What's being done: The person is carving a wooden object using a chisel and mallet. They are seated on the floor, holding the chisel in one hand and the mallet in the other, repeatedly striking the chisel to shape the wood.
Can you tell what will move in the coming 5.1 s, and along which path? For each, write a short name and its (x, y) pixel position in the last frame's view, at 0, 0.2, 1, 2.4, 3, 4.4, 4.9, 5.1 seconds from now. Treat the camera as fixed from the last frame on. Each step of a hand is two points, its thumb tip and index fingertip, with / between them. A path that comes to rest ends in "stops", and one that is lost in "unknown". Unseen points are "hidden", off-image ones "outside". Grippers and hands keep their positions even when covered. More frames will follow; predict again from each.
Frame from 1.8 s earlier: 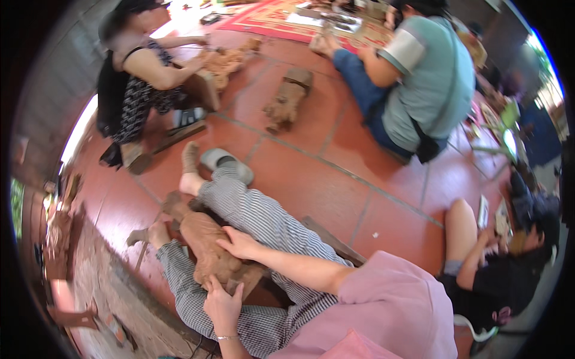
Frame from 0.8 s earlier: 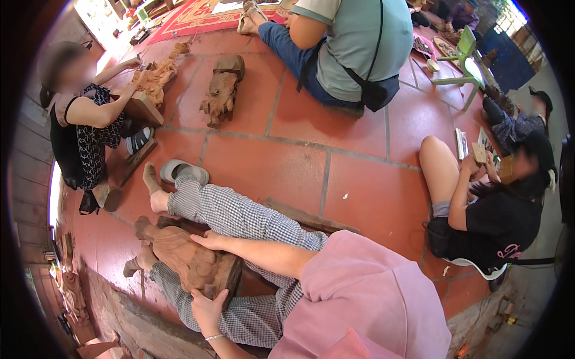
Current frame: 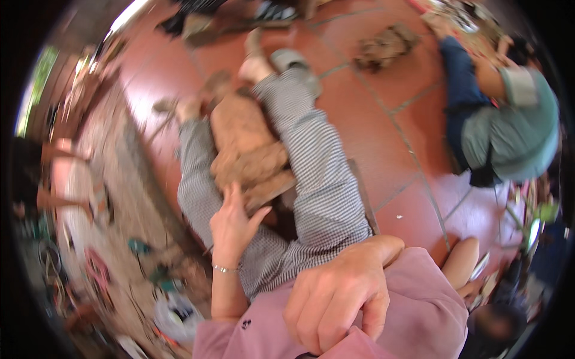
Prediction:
wooden-handled chisel: hidden (279, 230) (305, 210) (211, 238) (216, 246) (237, 244) (243, 241) (230, 245)
flat wooden mallet: (363, 196) hidden hidden (251, 244) (270, 275) (292, 268) (315, 269) (311, 262)
left hand: (268, 209)/(237, 182) (287, 232)/(266, 200) (335, 221)/(320, 222) (211, 220)/(224, 231) (216, 227)/(226, 235) (243, 219)/(245, 229) (253, 235)/(254, 241) (235, 228)/(241, 237)
right hand: (360, 349)/(339, 344) (309, 335)/(305, 332) (386, 223)/(390, 218) (289, 221)/(244, 195) (301, 241)/(265, 219) (325, 219)/(291, 196) (336, 221)/(317, 207) (331, 217)/(314, 202)

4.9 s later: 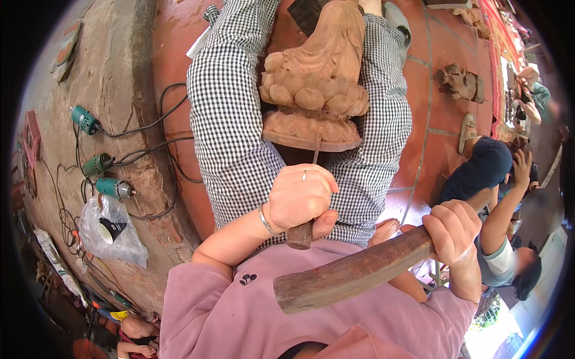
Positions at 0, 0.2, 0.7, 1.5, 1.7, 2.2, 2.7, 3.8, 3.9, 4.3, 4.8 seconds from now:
wooden-handled chisel: (306, 202) (293, 206) (280, 181) (300, 167) (278, 162) (237, 153) hidden (257, 150) (272, 152) (328, 161) (379, 170)
flat wooden mallet: (373, 263) (371, 254) (366, 226) (364, 217) (378, 186) (379, 126) (378, 148) (374, 135) (375, 133) (371, 144) (431, 163)
left hand: (340, 205)/(323, 208) (328, 190)/(312, 198) (316, 157)/(305, 175) (330, 134)/(317, 161) (334, 125)/(323, 149) (285, 124)/(278, 115) (302, 133)/(299, 116) (306, 115)/(299, 99) (297, 114)/(292, 99) (333, 128)/(336, 110) (410, 194)/(425, 182)
right hand: (418, 227)/(429, 215) (416, 222)/(428, 208) (429, 225)/(446, 197) (438, 211)/(448, 186) (445, 191)/(455, 169) (449, 178)/(474, 142) (453, 169)/(465, 141) (443, 168)/(454, 143) (444, 169)/(457, 143) (439, 169)/(452, 139) (400, 190)/(408, 179)

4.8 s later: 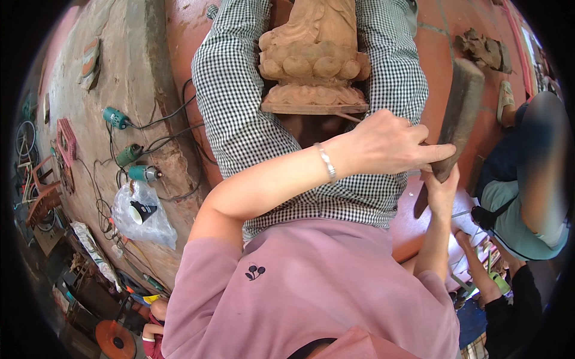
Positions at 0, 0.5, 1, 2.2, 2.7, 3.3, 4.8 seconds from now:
wooden-handled chisel: (386, 135) (388, 97) (387, 91) (386, 107) (392, 109) (389, 89) (383, 137)
flat wooden mallet: (454, 130) (444, 144) (437, 140) (441, 148) (446, 153) (422, 134) (428, 169)
left hand: (425, 161)/(442, 145) (426, 104)/(431, 84) (421, 91)/(424, 72) (426, 123)/(426, 100) (428, 124)/(429, 105) (402, 90)/(402, 74) (404, 162)/(406, 138)
right hand: (422, 163)/(431, 151) (422, 162)/(427, 153) (415, 164)/(419, 149) (413, 173)/(423, 160) (412, 177)/(421, 164) (403, 169)/(416, 152) (400, 181)/(411, 173)

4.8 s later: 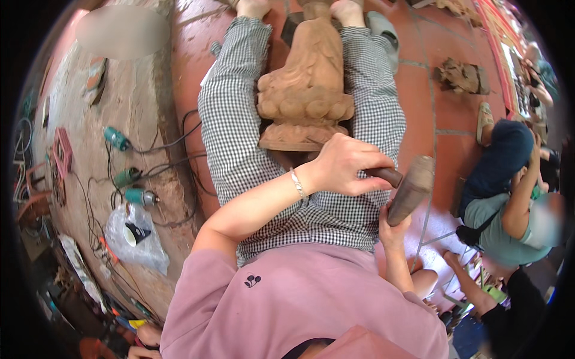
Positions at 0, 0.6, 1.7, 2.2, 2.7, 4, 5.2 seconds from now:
wooden-handled chisel: (364, 167) (366, 163) (359, 164) (349, 177) (343, 168) (337, 160) (256, 136)
flat wooden mallet: (409, 193) (438, 190) (438, 196) (428, 205) (437, 205) (446, 234) (409, 148)
left hand: (384, 187)/(385, 166) (394, 193)/(388, 168) (388, 195)/(382, 166) (369, 213)/(375, 186) (383, 213)/(358, 189) (351, 151)/(355, 167) (259, 135)/(248, 129)
right hand: (383, 207)/(393, 198) (399, 203)/(410, 198) (397, 206)/(408, 193) (382, 219)/(403, 200) (395, 207)/(406, 205) (406, 207)/(416, 196) (390, 187)/(400, 175)

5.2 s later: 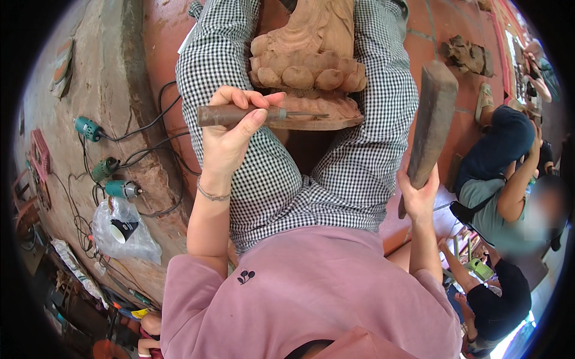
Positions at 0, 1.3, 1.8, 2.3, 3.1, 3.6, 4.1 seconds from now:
wooden-handled chisel: (256, 115) hidden hidden hidden (149, 225) (291, 348) (354, 279)
flat wooden mallet: (429, 135) (332, 74) (332, 84) (327, 78) (341, 126) (325, 202) (325, 202)
left hand: (259, 113)/(244, 106) (249, 105)/(248, 91) (266, 119)/(263, 103) (263, 116)/(261, 102) (175, 238)/(174, 230) outside (380, 308)/(374, 295)
right hand: (400, 170)/(412, 158) (413, 94)/(373, 17) (432, 91)/(392, 12) (453, 99)/(423, 24) (402, 170)/(392, 122) (469, 351)/(468, 357) unknown

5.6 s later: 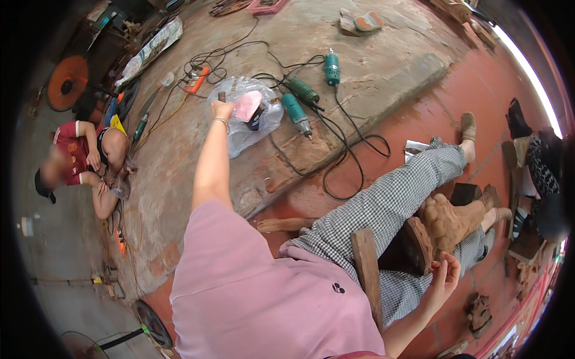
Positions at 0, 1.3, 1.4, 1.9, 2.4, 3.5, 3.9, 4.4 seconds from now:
wooden-handled chisel: (222, 103) (420, 228) (421, 229) hidden hidden hidden (426, 228) (417, 268)
flat wooden mallet: (367, 276) (444, 320) (455, 315) (467, 264) (464, 277) (456, 289) (446, 302) (427, 298)
left hand: (230, 103)/(226, 105) (421, 237)/(422, 225) (421, 238)/(423, 227) (411, 233)/(423, 224) (408, 246)/(427, 232) (419, 254)/(434, 249) (431, 263)/(439, 252) (424, 275)/(437, 267)
right hand: (446, 261)/(445, 256) (412, 325)/(419, 317) (424, 323)/(431, 317) (475, 285)/(491, 258) (474, 299)/(490, 273) (467, 306)/(480, 288) (449, 316)/(465, 298) (414, 313)/(435, 306)

